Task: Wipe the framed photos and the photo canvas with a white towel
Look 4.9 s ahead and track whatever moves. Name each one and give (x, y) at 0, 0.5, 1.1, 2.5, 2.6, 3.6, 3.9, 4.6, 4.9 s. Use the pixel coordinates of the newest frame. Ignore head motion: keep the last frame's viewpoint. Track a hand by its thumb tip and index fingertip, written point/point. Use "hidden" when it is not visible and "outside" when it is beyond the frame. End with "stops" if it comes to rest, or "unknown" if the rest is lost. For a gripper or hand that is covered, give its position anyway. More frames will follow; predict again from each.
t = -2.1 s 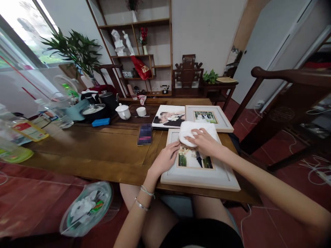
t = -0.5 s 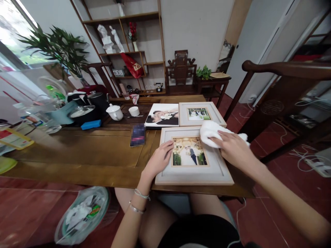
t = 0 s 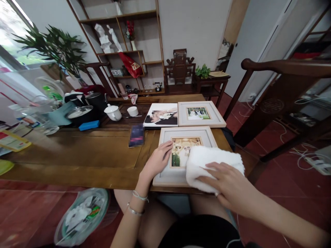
white towel: (213, 167) (205, 141) (208, 130) (219, 149) (211, 138) (211, 127) (215, 151) (202, 134) (205, 182)
right hand: (219, 188)/(195, 177) (206, 157)/(190, 151) (205, 144)/(193, 139) (225, 161)/(207, 156) (212, 153)/(197, 146) (213, 134)/(201, 129) (214, 168)/(198, 161) (205, 147)/(189, 141) (216, 201)/(189, 193)

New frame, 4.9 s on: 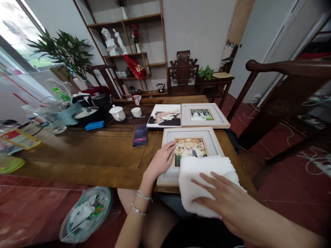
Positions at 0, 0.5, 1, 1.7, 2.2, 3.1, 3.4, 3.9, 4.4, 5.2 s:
white towel: (208, 184) (205, 132) (200, 170) (200, 182) (196, 149) (183, 109) (174, 131) (212, 135) (203, 148) (206, 145)
right hand: (219, 204)/(192, 195) (207, 145)/(191, 139) (203, 190)/(184, 180) (200, 205)/(178, 195) (188, 163)/(180, 156) (199, 123)/(185, 114) (178, 139)/(167, 138) (215, 145)/(198, 141) (207, 161)/(189, 155) (207, 157)/(193, 154)

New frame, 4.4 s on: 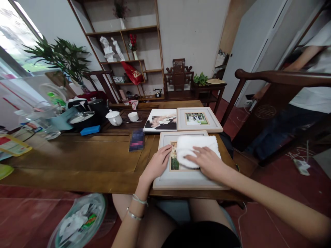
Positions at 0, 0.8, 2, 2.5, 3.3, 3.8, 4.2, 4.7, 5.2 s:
white towel: (198, 151) (201, 148) (216, 171) (202, 136) (201, 139) (208, 163) (205, 148) (203, 143) (193, 195)
right hand: (202, 163)/(185, 157) (202, 159)/(189, 157) (218, 187)/(195, 179) (205, 150)/(190, 145) (205, 151)/(189, 148) (216, 176)/(197, 175) (207, 162)/(191, 158) (205, 156)/(191, 152) (200, 209)/(180, 206)

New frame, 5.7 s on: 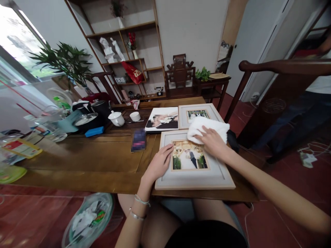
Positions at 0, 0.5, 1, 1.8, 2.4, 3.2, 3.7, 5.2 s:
white towel: (208, 130) (203, 171) (191, 179) (219, 181) (178, 137) (201, 179) (208, 129) (206, 146)
right hand: (207, 141)/(194, 136) (204, 191)/(187, 186) (182, 202)/(174, 195) (220, 197)/(201, 194) (181, 146)/(168, 143) (209, 195)/(185, 189) (214, 140)/(198, 137) (218, 159)/(198, 155)

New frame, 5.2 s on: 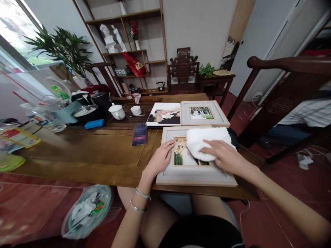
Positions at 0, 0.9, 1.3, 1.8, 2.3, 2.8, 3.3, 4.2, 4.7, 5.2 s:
white towel: (209, 143) (215, 137) (210, 169) (214, 130) (201, 169) (206, 142) (214, 128) (212, 132) (203, 169) (204, 134)
right hand: (221, 157)/(200, 152) (224, 149)/(203, 144) (221, 186)/(193, 179) (220, 143)/(202, 137) (219, 185)/(195, 183) (211, 156)/(193, 152) (219, 144)/(200, 139) (211, 145)/(196, 139) (215, 185)/(188, 183) (203, 147)/(189, 142)

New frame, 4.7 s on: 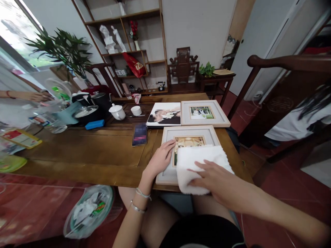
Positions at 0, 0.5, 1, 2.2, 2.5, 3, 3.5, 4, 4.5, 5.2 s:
white towel: (203, 168) (204, 134) (200, 159) (183, 130) (209, 132) (199, 184) (221, 132) (213, 154) (207, 146) (210, 137)
right hand: (215, 184)/(189, 182) (203, 147)/(189, 141) (197, 177)/(182, 172) (188, 140)/(175, 139) (215, 140)/(199, 139) (221, 196)/(188, 193) (228, 141)/(208, 133) (221, 171)/(195, 161) (212, 162)/(191, 155) (211, 144)/(195, 137)

